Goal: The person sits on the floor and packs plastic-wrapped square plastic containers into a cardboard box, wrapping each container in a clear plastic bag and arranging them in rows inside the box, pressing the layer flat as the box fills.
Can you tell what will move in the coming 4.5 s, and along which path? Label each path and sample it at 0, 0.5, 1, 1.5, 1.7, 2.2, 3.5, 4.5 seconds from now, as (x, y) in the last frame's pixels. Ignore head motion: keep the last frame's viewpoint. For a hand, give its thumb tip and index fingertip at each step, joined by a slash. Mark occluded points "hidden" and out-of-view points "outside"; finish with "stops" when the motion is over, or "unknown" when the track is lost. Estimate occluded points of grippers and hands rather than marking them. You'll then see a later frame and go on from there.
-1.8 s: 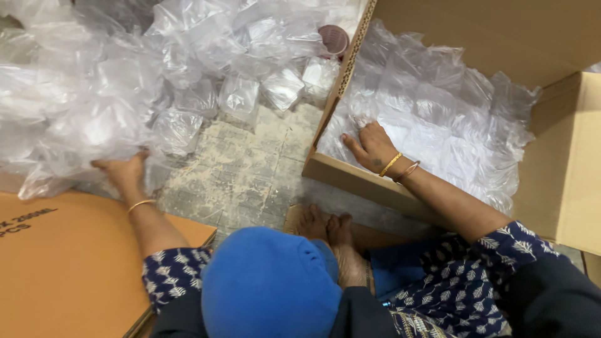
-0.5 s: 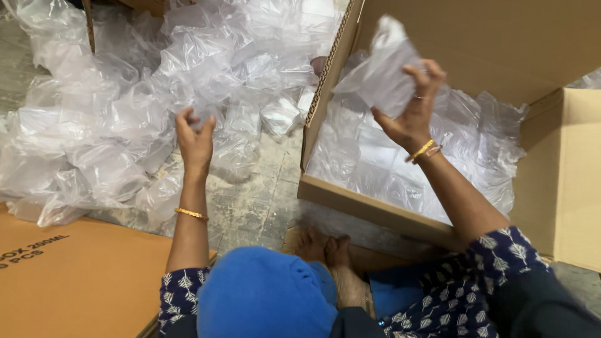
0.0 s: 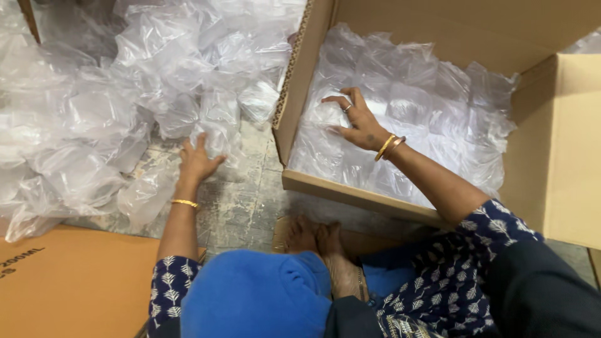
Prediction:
bagged square plastic container: (221, 146) (221, 130) (236, 157) (237, 181) (282, 158) (319, 73) (333, 84) (333, 84)
bagged square plastic container: (146, 197) (146, 197) (146, 197) (146, 197) (146, 197) (146, 181) (383, 26) (344, 44)
left hand: (230, 154)/(204, 124) (255, 159)/(228, 128) (256, 167)/(230, 144) (241, 170)/(163, 165) (284, 182)/(246, 203) (179, 176)/(133, 157) (274, 202)/(232, 206) (223, 105)/(189, 88)
right hand: (331, 133)/(327, 102) (319, 137)/(319, 88) (315, 132)/(312, 98) (285, 251)/(323, 169) (297, 197)/(320, 161) (334, 65)/(357, 52) (394, 39)/(414, 21) (300, 107)/(317, 69)

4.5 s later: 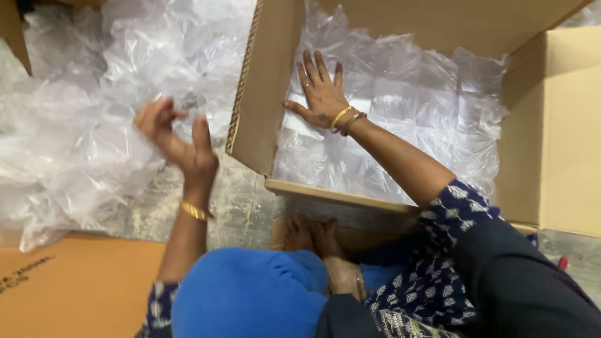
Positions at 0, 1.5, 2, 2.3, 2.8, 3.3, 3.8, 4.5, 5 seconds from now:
bagged square plastic container: hidden (220, 156) (342, 133) (354, 155) (345, 164) stops
bagged square plastic container: hidden hidden hidden hidden hidden hidden hidden (239, 163) (249, 173)
bagged square plastic container: hidden hidden hidden hidden hidden hidden hidden (167, 222) (217, 195)
left hand: (201, 112)/(164, 98) (256, 168)/(211, 140) (249, 173)/(164, 145) (175, 132)/(138, 128) (74, 190)/(19, 214) (136, 159)/(87, 164) (121, 160)/(84, 171) (203, 196)/(185, 175) (252, 192)/(254, 160)
right hand: (287, 106)/(302, 66) (314, 153)/(302, 113) (359, 146)/(388, 103) (356, 160)/(381, 163) (364, 161)/(376, 142) (368, 157)/(383, 141) (359, 162)/(380, 151) (357, 165)/(371, 143) (350, 168)/(362, 145)

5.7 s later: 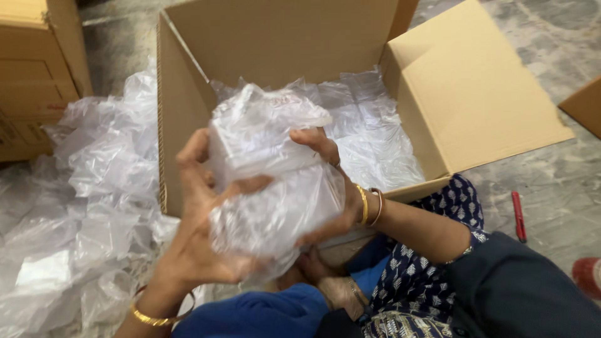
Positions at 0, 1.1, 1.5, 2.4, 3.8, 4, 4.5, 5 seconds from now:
bagged square plastic container: (270, 174) (261, 126) (275, 141) (286, 149) (277, 140) stops
bagged square plastic container: (165, 243) (165, 243) (165, 243) (165, 243) (203, 274) (189, 261) (221, 236) (257, 79)
left hand: (276, 245)/(250, 165) (282, 220)/(224, 145) (283, 229)/(233, 152) (287, 230)/(251, 151) (228, 292)/(184, 279) (194, 255)/(161, 248) (239, 278)/(182, 210) (199, 271)/(127, 244)
right hand: (299, 249)/(295, 134) (276, 154)/(261, 100) (295, 159)/(270, 116) (271, 147)/(271, 111) (277, 191)/(267, 158) (267, 190)/(254, 158) (255, 279)/(214, 223) (269, 108)/(258, 65)

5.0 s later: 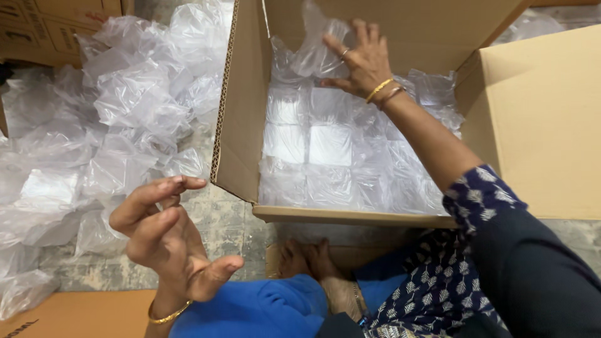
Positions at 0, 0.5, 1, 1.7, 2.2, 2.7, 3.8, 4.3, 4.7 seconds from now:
bagged square plastic container: (321, 52) (326, 74) (331, 70) stops
bagged square plastic container: hidden hidden hidden (164, 166) (187, 168) (220, 173) (229, 193) (239, 203) (238, 209)
left hand: (232, 259)/(166, 213) (227, 245)/(181, 195) (145, 163)/(101, 151) (219, 178)/(189, 157) (197, 171)/(156, 157) (226, 186)/(210, 157) (226, 201)/(186, 157) (250, 211)/(229, 177) (237, 210)/(238, 181)
right hand: (321, 87)/(325, 35) (317, 84)/(314, 66) (313, 161)/(312, 123) (318, 163)/(316, 129) (318, 164)/(316, 131) (316, 166)/(314, 133) (313, 168)/(311, 134) stops

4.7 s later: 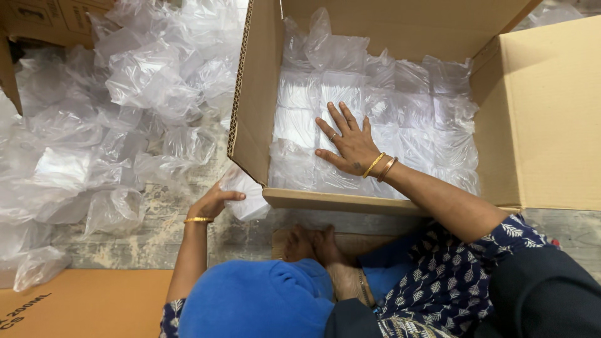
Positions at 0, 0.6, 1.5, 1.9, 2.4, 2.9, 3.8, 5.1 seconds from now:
bagged square plastic container: (246, 194) (243, 197) (356, 210) (386, 169) (384, 172) stops
left hand: (245, 195)/(247, 167) (237, 189)/(231, 163) (315, 269)/(317, 166) (301, 253)/(305, 198) (297, 245)/(293, 193) (299, 235)/(293, 185) (150, 156)/(106, 159) (258, 162)/(238, 144)
right hand: (318, 154)/(318, 121) (318, 155)/(318, 122) (351, 246)/(379, 154) (397, 155)/(389, 153) (388, 195)/(365, 144) (379, 152)/(380, 122) (378, 132)/(386, 107) (374, 138)/(380, 109)

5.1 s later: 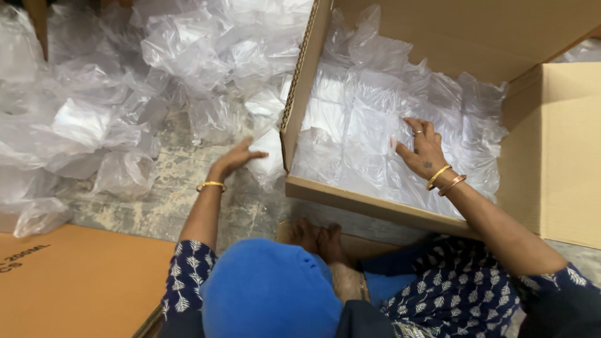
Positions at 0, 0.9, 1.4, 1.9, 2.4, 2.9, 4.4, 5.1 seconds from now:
bagged square plastic container: (268, 157) (193, 111) (500, 87) (428, 104) (432, 98) (423, 77) (419, 83) (419, 83)
bagged square plastic container: hidden hidden hidden hidden hidden hidden (144, 129) (210, 152)
left hand: (275, 151)/(256, 130) (183, 138)/(163, 100) (354, 207)/(350, 140) (335, 196)/(331, 136) (321, 195)/(311, 135) (337, 190)/(338, 143) (174, 138)/(155, 128) (210, 154)/(169, 149)
right hand: (393, 147)/(405, 119) (384, 149)/(417, 101) (469, 125)/(494, 75) (426, 105)/(456, 108) (406, 134)/(410, 74) (389, 100)/(403, 63) (399, 132)/(408, 99) (396, 135)/(404, 104)

